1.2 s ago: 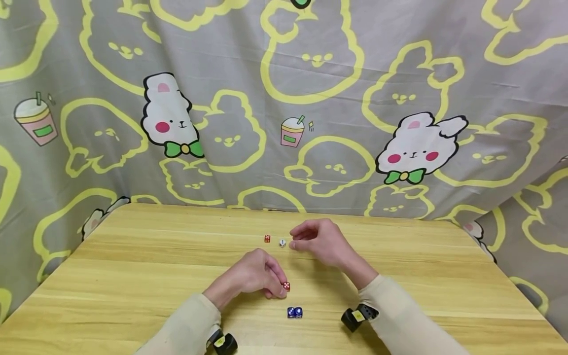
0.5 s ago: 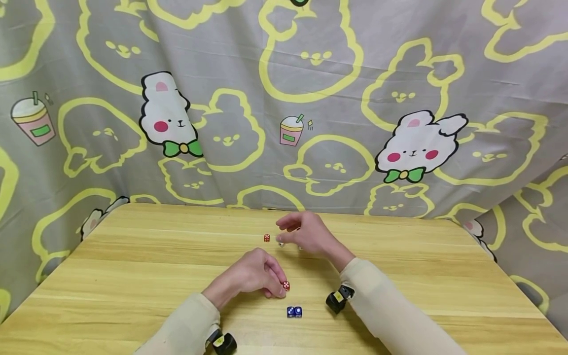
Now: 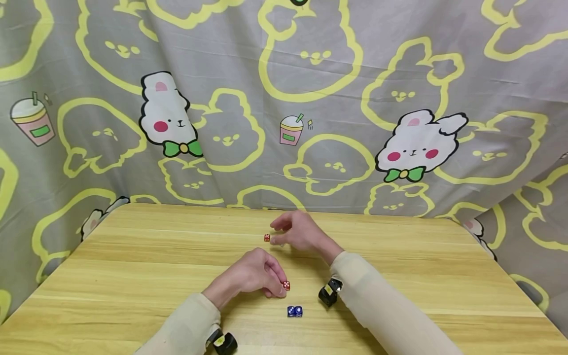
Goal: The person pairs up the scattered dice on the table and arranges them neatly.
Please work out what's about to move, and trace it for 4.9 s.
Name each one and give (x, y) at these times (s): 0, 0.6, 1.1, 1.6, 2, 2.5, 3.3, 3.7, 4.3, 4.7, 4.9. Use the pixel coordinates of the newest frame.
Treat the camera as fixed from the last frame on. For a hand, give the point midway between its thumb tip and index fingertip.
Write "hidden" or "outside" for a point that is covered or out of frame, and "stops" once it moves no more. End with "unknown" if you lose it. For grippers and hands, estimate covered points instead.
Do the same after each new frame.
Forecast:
red die: (267, 238) (267, 237) (267, 237) (269, 233) (277, 231) (289, 237) (294, 251) (295, 259) (293, 270) (293, 277) (293, 279)
right hand: (270, 235) (268, 242) (267, 242) (269, 237) (277, 234) (288, 241) (293, 255) (294, 264) (293, 276) (294, 285) (294, 286)

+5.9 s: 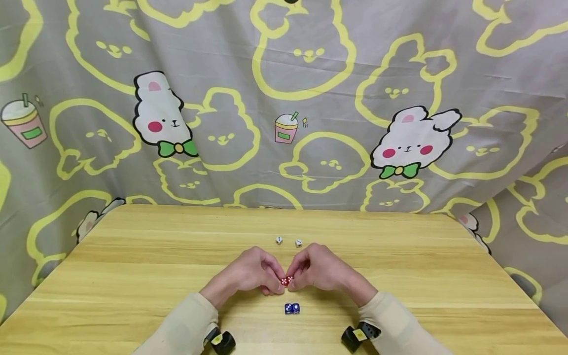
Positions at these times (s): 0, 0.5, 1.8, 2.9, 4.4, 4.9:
left hand: (284, 289) (283, 289) (283, 289) (281, 267) (279, 245) (279, 246)

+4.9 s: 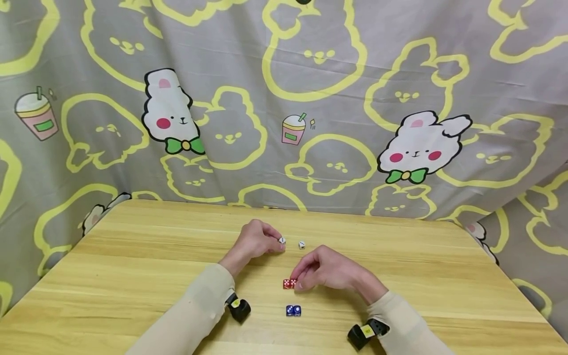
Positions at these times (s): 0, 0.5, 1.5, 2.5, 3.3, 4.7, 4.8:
white die: (282, 241) (282, 240) (281, 241) (285, 258) stops
left hand: (282, 247) (282, 246) (281, 246) (284, 263) (284, 268) stops

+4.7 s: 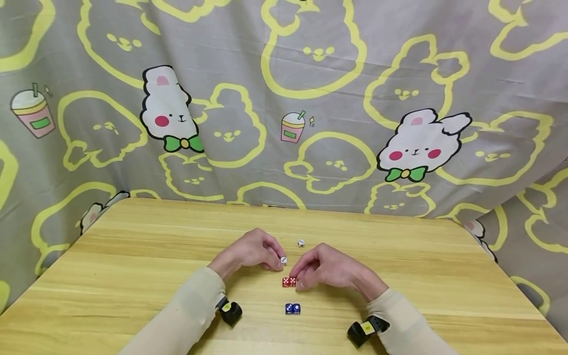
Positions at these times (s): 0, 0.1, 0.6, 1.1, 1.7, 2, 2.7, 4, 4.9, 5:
white die: (301, 243) (301, 243) (301, 243) (301, 243) (301, 243) (301, 243) (301, 242) (297, 255) (294, 261) (293, 261)
right hand: (295, 286) (295, 287) (295, 286) (295, 280) (299, 247) (304, 239) (301, 244) (297, 259) (293, 266) (293, 266)

